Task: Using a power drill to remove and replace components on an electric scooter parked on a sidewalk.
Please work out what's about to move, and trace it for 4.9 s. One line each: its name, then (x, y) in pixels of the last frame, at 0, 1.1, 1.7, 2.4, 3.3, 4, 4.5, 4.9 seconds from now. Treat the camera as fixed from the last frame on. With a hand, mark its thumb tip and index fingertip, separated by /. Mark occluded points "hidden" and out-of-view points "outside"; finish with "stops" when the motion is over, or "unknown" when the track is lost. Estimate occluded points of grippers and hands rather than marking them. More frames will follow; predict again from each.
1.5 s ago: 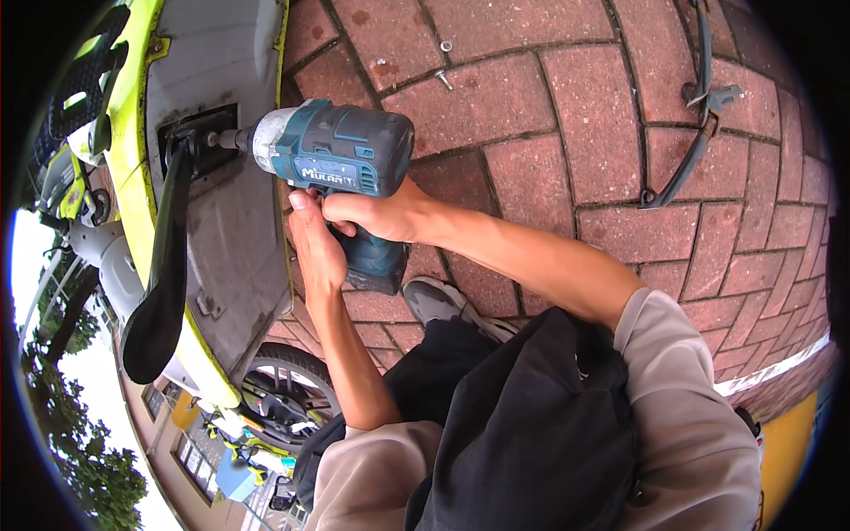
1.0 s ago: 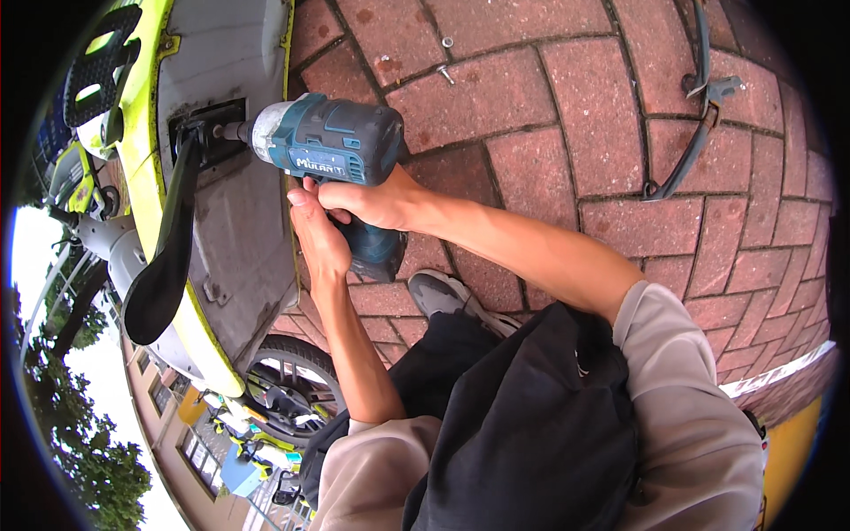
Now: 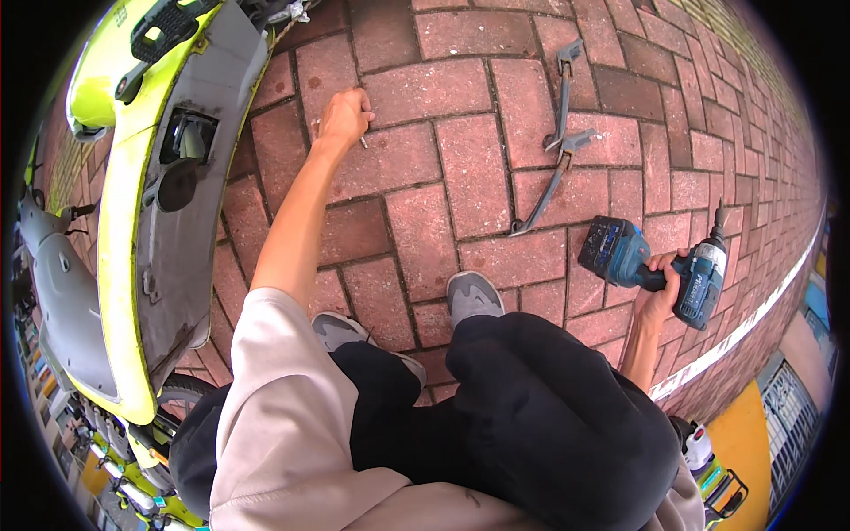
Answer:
teal cordless impact drill: (664, 272) (660, 280) (660, 280) (660, 280) (660, 280) (660, 280) (663, 274) (634, 289)
silver bolt: (363, 139) hidden hidden (518, 214) (513, 207) (506, 200) (533, 222) (469, 166)
small silver washer: hidden (489, 167) (524, 216) (532, 224) (529, 217) (522, 212) (542, 240) (489, 177)
left hand: (367, 113)/(365, 107) (474, 172)/(472, 165) (497, 198)/(495, 182) (509, 219)/(514, 203) (510, 216)/(514, 196) (503, 210)/(508, 188) (531, 234)/(537, 206) (464, 174)/(476, 146)
right hand: (667, 263)/(676, 247) (505, 238)/(511, 207) (514, 211)/(518, 186) (525, 217)/(522, 200) (527, 212)/(522, 194) (600, 293)/(599, 282) (661, 254)/(681, 239) (607, 271)/(603, 261)

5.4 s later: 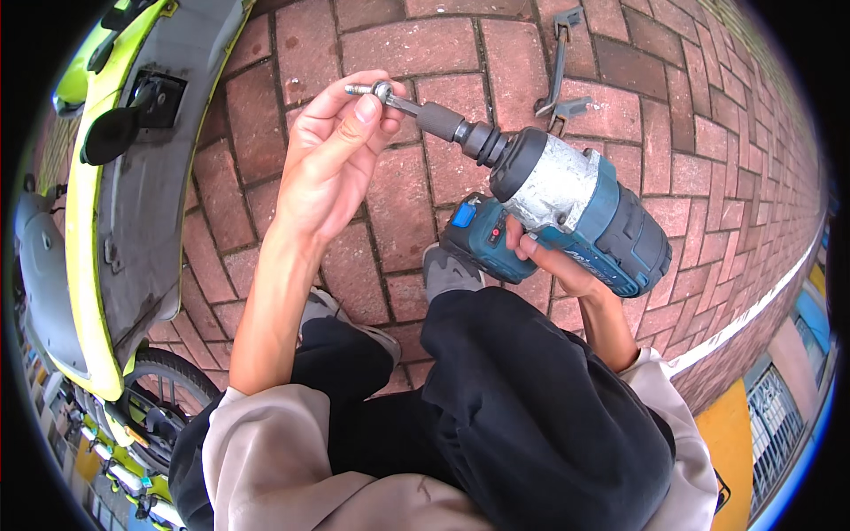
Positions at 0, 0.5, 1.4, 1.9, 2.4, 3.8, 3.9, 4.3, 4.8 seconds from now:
teal cordless impact drill: (551, 223) (499, 189) (259, 169) (254, 164) (260, 155) stops
silver bolt: (368, 90) (304, 99) (174, 113) (176, 104) stops
small silver washer: (381, 92) (319, 100) hidden hidden hidden hidden hidden hidden hidden
left hand: (357, 104)/(377, 71) (300, 108)/(319, 91) (163, 115)/(175, 111) (170, 132)/(186, 124) (290, 236)/(241, 193) (276, 239)/(239, 199) stops
right hand: (518, 243)/(517, 234) (470, 214)/(471, 212) (246, 181)/(232, 169) (239, 176)/(225, 164) (240, 170)/(230, 157) (229, 155)/(225, 157) (228, 157)/(225, 158) stops

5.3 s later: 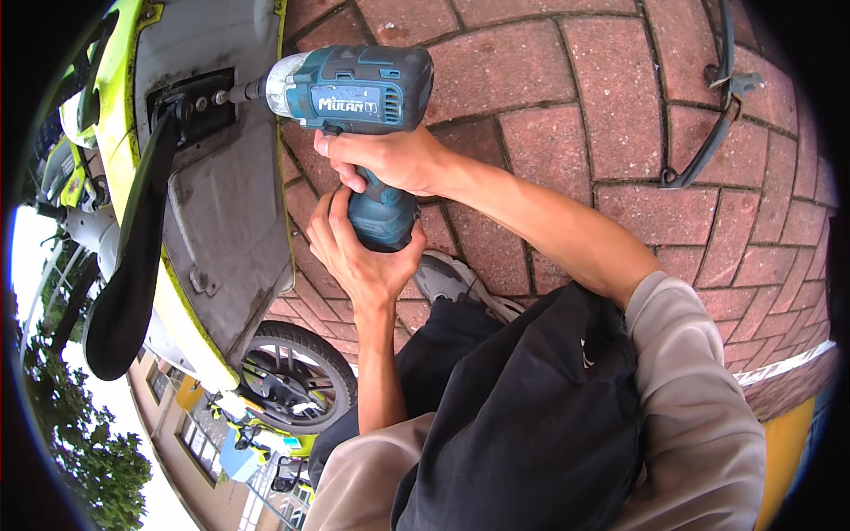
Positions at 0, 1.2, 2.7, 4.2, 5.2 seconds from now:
teal cordless impact drill: (364, 123) (351, 135) (335, 143) (322, 160) (334, 154)
silver bolt: (219, 97) (201, 103) hidden hidden hidden
left hand: (408, 222)/(352, 187) (403, 225)/(342, 191) (396, 245)/(328, 206) (363, 306)/(304, 251) (385, 276)/(332, 234)
right hand: (319, 151)/(321, 151) (315, 170)/(302, 159) (290, 176)/(284, 168) (259, 183)/(262, 186) (278, 187)/(281, 185)

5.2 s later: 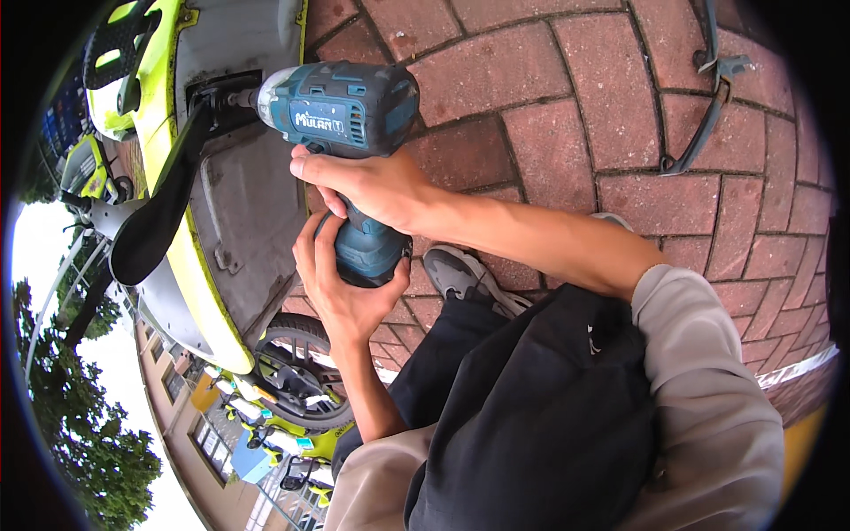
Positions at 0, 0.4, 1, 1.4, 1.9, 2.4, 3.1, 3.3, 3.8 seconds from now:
teal cordless impact drill: (348, 146) (587, 133) (787, 307) (786, 309) (785, 319) (800, 332) hidden hidden hidden
gray metal kickstand with mounting plate: (708, 125) (708, 125) (697, 89) (694, 2) (679, 9) (635, 27) hidden hidden hidden
gray metal kickstand with mounting plate: (711, 27) (711, 27) (711, 27) outside outside outside hidden hidden hidden
left hand: (394, 258)/(345, 215) (545, 245)/(532, 171) (694, 139)/(674, 119) (733, 55)/(715, 43) (722, 46)/(686, 16) unknown
right hand: (297, 166)/(300, 167) (573, 124)/(543, 104) (789, 300)/(805, 302) (778, 357)/(800, 333) (815, 326)/(812, 321) (808, 366)/(806, 355) unknown

